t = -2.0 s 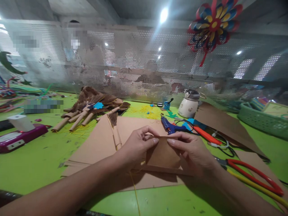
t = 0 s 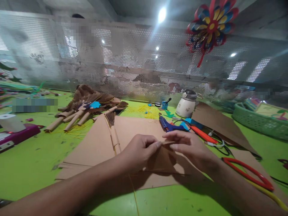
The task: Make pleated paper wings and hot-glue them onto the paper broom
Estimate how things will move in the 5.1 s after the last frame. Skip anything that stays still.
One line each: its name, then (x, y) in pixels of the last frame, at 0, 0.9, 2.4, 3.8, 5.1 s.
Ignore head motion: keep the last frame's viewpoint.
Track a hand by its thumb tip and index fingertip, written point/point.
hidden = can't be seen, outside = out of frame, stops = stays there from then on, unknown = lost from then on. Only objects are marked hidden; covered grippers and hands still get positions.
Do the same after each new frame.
small brown paper sheet: (164, 156) (164, 156) (169, 160) (171, 157) (167, 161)
left hand: (163, 144)/(158, 155) (163, 146)/(159, 157) (165, 149)/(163, 160) (167, 149)/(162, 156) (159, 150)/(163, 150)
right hand: (169, 147)/(164, 139) (168, 142)/(167, 145) (166, 145)/(171, 150) (170, 142)/(172, 146) (169, 151)/(158, 147)

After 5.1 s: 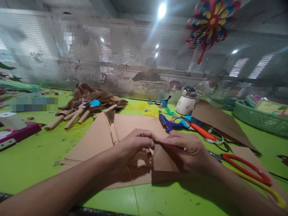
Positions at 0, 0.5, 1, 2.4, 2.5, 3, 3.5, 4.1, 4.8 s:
small brown paper sheet: (166, 157) (165, 156) (164, 157) (165, 161) (166, 162) (164, 162) stops
left hand: (158, 146)/(161, 146) (160, 146)/(161, 148) (161, 147)/(161, 152) (163, 151)/(157, 158) (162, 150)/(158, 156) (163, 152)/(157, 159) (165, 150)/(156, 158) (162, 151)/(157, 157) (160, 152)/(156, 157)
right hand: (167, 148)/(157, 143) (167, 145)/(162, 146) (164, 146)/(165, 153) (167, 147)/(171, 154) (167, 147)/(171, 154) (165, 149)/(168, 156) (163, 149)/(167, 156) (167, 147)/(173, 154) (163, 152)/(172, 156)

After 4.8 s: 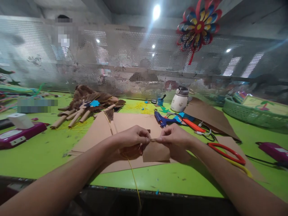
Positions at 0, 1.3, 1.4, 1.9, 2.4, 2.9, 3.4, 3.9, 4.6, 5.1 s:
small brown paper sheet: (156, 151) (156, 138) (163, 147) (157, 153) stops
left hand: (153, 142)/(150, 146) (156, 143)/(159, 142) (153, 132)/(156, 134) (152, 142)/(151, 145) (151, 143)/(153, 145) (152, 143)/(153, 145) (151, 143)/(151, 145) (148, 145)/(149, 147) stops
right hand: (156, 142)/(164, 145) (165, 133)/(164, 136) (164, 136)/(163, 139) (158, 144)/(157, 146) (158, 145)/(157, 147) (158, 144)/(158, 145) (159, 143)/(158, 145) (160, 144)/(159, 146) (166, 144)/(164, 147) (167, 144)/(167, 148)

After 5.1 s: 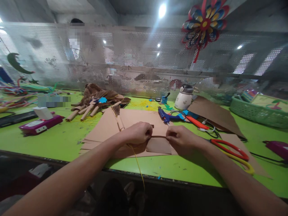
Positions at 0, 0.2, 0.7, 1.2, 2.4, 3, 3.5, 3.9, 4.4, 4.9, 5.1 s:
small brown paper sheet: (159, 145) (159, 142) (159, 141) (160, 129) (163, 152) (160, 132) (161, 133) (165, 132) (167, 135) (162, 137) (162, 138)
left hand: (150, 136)/(151, 138) (153, 134)/(156, 135) (156, 138)/(161, 131) (158, 131)/(159, 126) (164, 135)/(161, 138) (160, 125)/(162, 129) (161, 128)/(161, 131) (161, 126)/(165, 124) (160, 127)/(165, 125) (161, 124)/(162, 139) (162, 126)/(160, 139)
right hand: (169, 138)/(169, 141) (167, 134)/(168, 138) (165, 132)/(163, 132) (166, 129)/(163, 129) (162, 137)/(165, 139) (167, 135)/(167, 138) (166, 128)/(166, 129) (168, 126)/(167, 123) (171, 129)/(170, 125) (168, 132)/(167, 130) (168, 132)/(166, 131)

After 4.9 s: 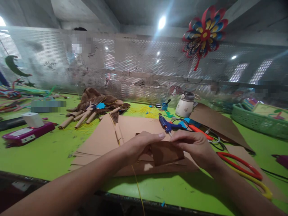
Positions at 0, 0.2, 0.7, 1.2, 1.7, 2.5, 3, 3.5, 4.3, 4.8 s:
small brown paper sheet: (167, 152) (167, 153) (168, 152) (166, 151) (168, 152) (169, 153) (168, 149) (171, 153) (177, 148) (170, 152)
left hand: (166, 137)/(167, 155) (167, 139)/(164, 154) (169, 144)/(159, 154) (166, 142)/(158, 153) (166, 143)/(159, 153) (166, 145)/(159, 154) (164, 142)/(157, 151) (169, 145)/(162, 155) (169, 148)/(168, 155) (166, 146)/(164, 149)
right hand: (173, 145)/(172, 144) (173, 145)/(171, 145) (173, 143)/(171, 139) (170, 144)/(168, 142) (171, 142)/(170, 142) (172, 140)/(173, 141) (179, 128)/(176, 131) (171, 140)/(172, 141) (177, 134)/(178, 137) (169, 140)/(171, 141)

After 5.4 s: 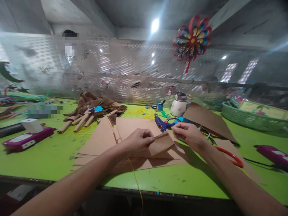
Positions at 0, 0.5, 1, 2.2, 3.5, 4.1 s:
small brown paper sheet: (161, 144) (162, 147) (161, 160) (160, 156) (161, 157) (157, 153)
left hand: (158, 140)/(154, 144) (165, 149)/(168, 152) (157, 146)/(157, 148) (154, 147)/(155, 150) (155, 154)/(152, 155) (152, 138)/(151, 145)
right hand: (172, 129)/(173, 132) (168, 144)/(164, 142) (158, 149)/(160, 152) (161, 148)/(160, 152) (166, 153)/(168, 157) (165, 150)/(166, 155)

